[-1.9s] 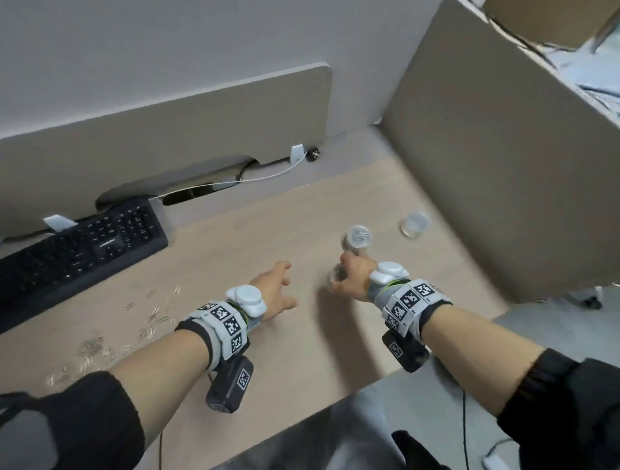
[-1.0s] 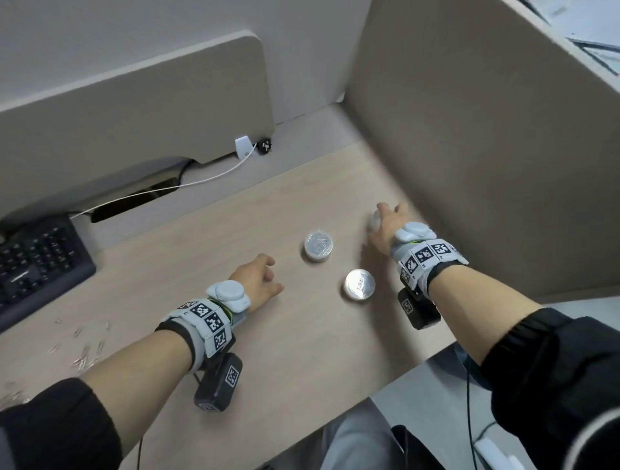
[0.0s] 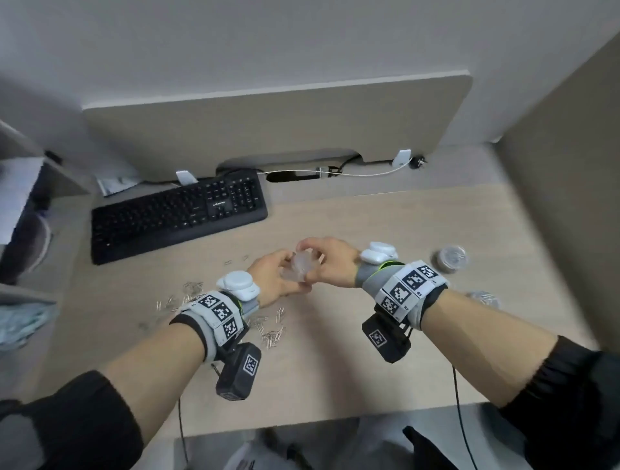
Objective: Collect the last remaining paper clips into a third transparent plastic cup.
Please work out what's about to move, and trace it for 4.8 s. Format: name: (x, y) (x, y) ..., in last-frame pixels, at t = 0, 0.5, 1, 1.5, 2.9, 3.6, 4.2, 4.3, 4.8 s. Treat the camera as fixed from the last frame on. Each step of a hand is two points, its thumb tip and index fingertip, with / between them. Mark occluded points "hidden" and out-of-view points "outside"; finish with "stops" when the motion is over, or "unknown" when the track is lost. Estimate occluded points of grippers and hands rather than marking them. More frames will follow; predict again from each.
small transparent plastic cup: (299, 266) (231, 296) (187, 315) (156, 340) (196, 331) (201, 320) (182, 337) (185, 337) (178, 346)
round translucent plastic lid: (305, 261) (318, 290) hidden hidden hidden hidden hidden (301, 300) (301, 300)
bunch of silver paper clips: (263, 325) (263, 325) (263, 325) (244, 317) (239, 299) (221, 301) (264, 333) stops
left hand: (313, 289)/(301, 269) (247, 310)/(224, 292) (204, 326)/(177, 309) (172, 350)/(146, 338) (207, 346)/(184, 319) (213, 332)/(192, 310) (194, 347)/(173, 333) (196, 351)/(174, 333) (190, 360)/(166, 343)
right hand: (304, 279)/(299, 255) (322, 292)/(325, 278) (272, 316)/(288, 306) (223, 330)/(239, 297) (215, 309)/(204, 308) (195, 306)/(188, 308) (265, 340)/(264, 338) (245, 334)/(254, 346) (250, 362)/(238, 318)

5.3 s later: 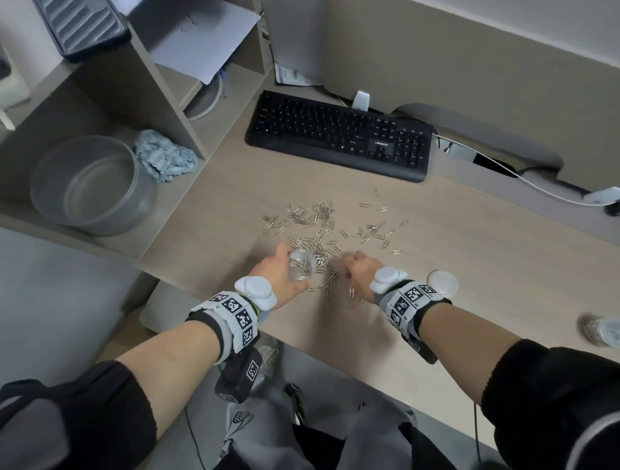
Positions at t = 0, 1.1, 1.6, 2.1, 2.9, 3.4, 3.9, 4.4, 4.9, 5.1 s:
small transparent plastic cup: (301, 265) (348, 254) (311, 236) (296, 226) (290, 233) (293, 234) (295, 239) (299, 245) (288, 254) (290, 253)
bunch of silver paper clips: (334, 264) (349, 251) (321, 254) (321, 254) (321, 254) (327, 251) (332, 254) (328, 259) (322, 255) (328, 259)
left hand: (310, 282)/(290, 256) (359, 276)/(345, 246) (314, 254)/(304, 225) (300, 243)/(290, 219) (297, 249)/(284, 222) (298, 251)/(284, 225) (301, 258)/(287, 233) (303, 263)/(289, 235) (294, 273)/(280, 241) (296, 271)/(281, 242)
right hand: (360, 279)/(346, 262) (368, 238)/(353, 240) (411, 223)/(417, 224) (364, 210)/(370, 200) (348, 220)/(361, 195) (342, 259)/(351, 230) (346, 263)/(351, 241) (338, 274)/(352, 253) (363, 260)/(380, 251) (354, 264)/(367, 262)

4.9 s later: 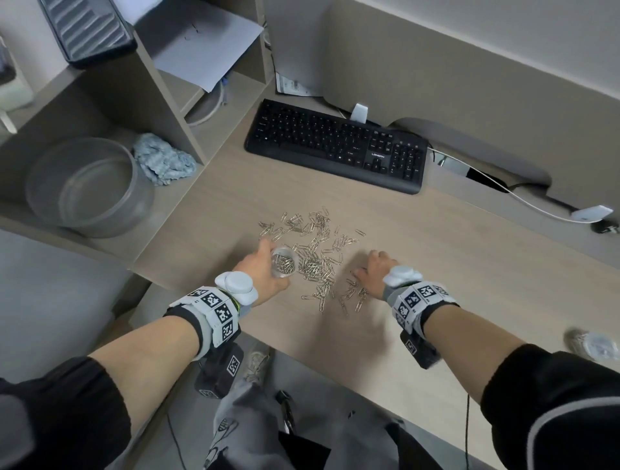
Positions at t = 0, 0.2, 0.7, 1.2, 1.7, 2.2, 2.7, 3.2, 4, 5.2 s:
small transparent plastic cup: (283, 262) (285, 260) (279, 270) (262, 271) (273, 267) (317, 260) (315, 255) (271, 256) (250, 257) (236, 263)
bunch of silver paper clips: (317, 264) (322, 268) (315, 261) (307, 264) (316, 257) (328, 252) (325, 270) (325, 270) (301, 257) (302, 269)
left hand: (288, 280)/(276, 249) (290, 278)/(276, 249) (284, 289)/(269, 263) (270, 291)/(253, 263) (277, 283)/(264, 258) (326, 276)/(311, 246) (323, 273)/(313, 242) (279, 273)/(265, 243) (263, 272)/(243, 248) (251, 279)/(231, 256)
right hand: (357, 269)/(374, 260) (348, 273)/(360, 271) (315, 274)/(327, 266) (312, 292)/(301, 246) (327, 265)/(325, 258) (324, 248)/(324, 242) (335, 237)/(326, 237) (350, 239)/(359, 231) (305, 242)/(308, 239) (297, 246)/(292, 238)

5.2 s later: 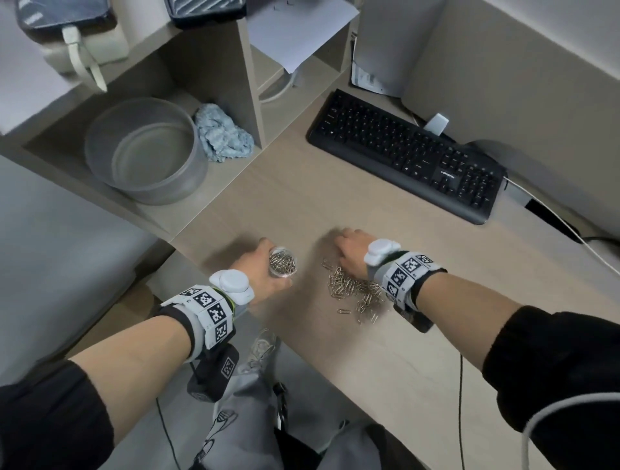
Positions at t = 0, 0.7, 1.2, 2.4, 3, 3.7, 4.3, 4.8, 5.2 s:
small transparent plastic cup: (282, 262) (306, 269) (315, 277) (358, 286) (333, 273) (334, 280) (352, 281) (352, 279) (348, 277)
bunch of silver paper clips: (349, 283) (346, 287) (349, 290) (372, 296) (362, 298) (356, 292) (366, 283) (374, 310) (374, 310)
left hand: (295, 282)/(277, 252) (314, 290)/(300, 260) (321, 298)/(308, 267) (367, 308)/(354, 276) (334, 293)/(326, 259) (336, 300)/(326, 268) (360, 301)/(346, 269) (356, 301)/(345, 266) (355, 298)/(343, 267)
right hand: (344, 255)/(340, 244) (344, 312)/(360, 269) (377, 290)/(361, 272) (376, 278)/(362, 279) (388, 300)/(400, 305) (383, 307)/(363, 283) (365, 279)/(360, 272) (370, 255)/(373, 247) (354, 275)/(353, 276)

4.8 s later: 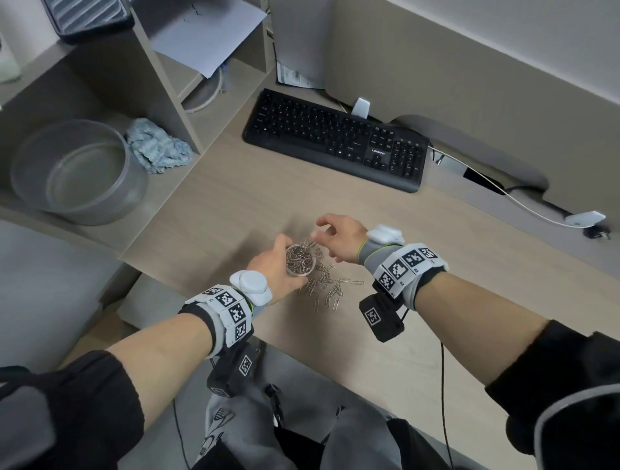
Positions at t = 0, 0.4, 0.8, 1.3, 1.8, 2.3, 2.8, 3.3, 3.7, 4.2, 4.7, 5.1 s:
small transparent plastic cup: (299, 260) (295, 258) (289, 257) (257, 262) (263, 267) (299, 263) (331, 263) (323, 262) (299, 258) (292, 260) (298, 268) (347, 270)
bunch of silver paper clips: (325, 283) (325, 283) (325, 283) (287, 265) (291, 272) (327, 246) (340, 258) (330, 295) (330, 295) (321, 290) (323, 290) (323, 299)
left hand: (305, 279)/(291, 249) (305, 277)/(289, 250) (296, 274)/(279, 245) (265, 280)/(247, 252) (271, 285)/(252, 257) (306, 283)/(293, 247) (339, 285)/(327, 254) (336, 280)/(317, 250) (309, 276)/(291, 246) (302, 280)/(285, 252) (308, 285)/(292, 257) (354, 290)/(341, 256)
right hand: (310, 234)/(314, 227) (297, 254)/(298, 256) (312, 231)/(309, 238) (283, 289)/(295, 248) (309, 274)/(290, 257) (331, 253)/(329, 246) (343, 256)/(333, 253) (344, 237)/(333, 236) (352, 280)/(363, 284) (333, 295)/(346, 286) (327, 301)/(333, 291) (364, 309)/(369, 301)

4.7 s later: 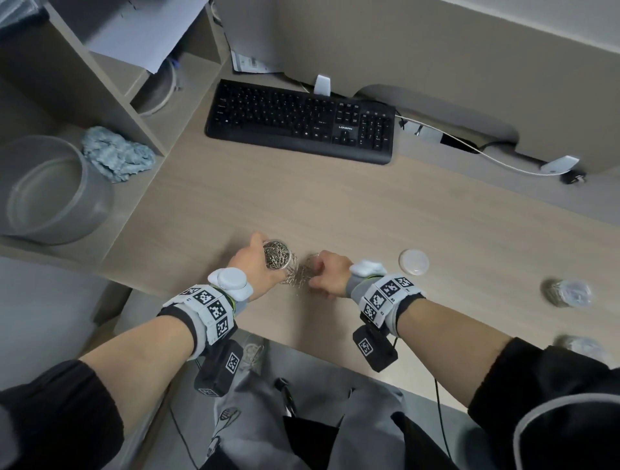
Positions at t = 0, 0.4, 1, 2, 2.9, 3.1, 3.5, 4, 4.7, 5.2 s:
small transparent plastic cup: (276, 255) (326, 250) (277, 253) (248, 259) (236, 262) (241, 265) (266, 261) (262, 264) (237, 269) (230, 266)
bunch of silver paper clips: (302, 272) (305, 282) (305, 282) (288, 268) (270, 260) (276, 262) (277, 252) (259, 264) (268, 265) (268, 268)
left hand: (288, 271)/(269, 246) (335, 269)/(319, 237) (288, 269)/(268, 243) (260, 275)/(239, 251) (250, 277)/(227, 255) (253, 280)/(231, 257) (276, 278)/(257, 248) (277, 273)/(259, 258) (247, 286)/(233, 256) (239, 288)/(217, 256)
right hand: (311, 284)/(316, 273) (348, 286)/(353, 278) (323, 289)/(333, 265) (308, 277)/(308, 271) (295, 269)/(293, 252) (282, 260)/(293, 264) (286, 257)/(282, 255) (273, 254)/(257, 263) (291, 268)/(282, 274) (294, 279)/(285, 285)

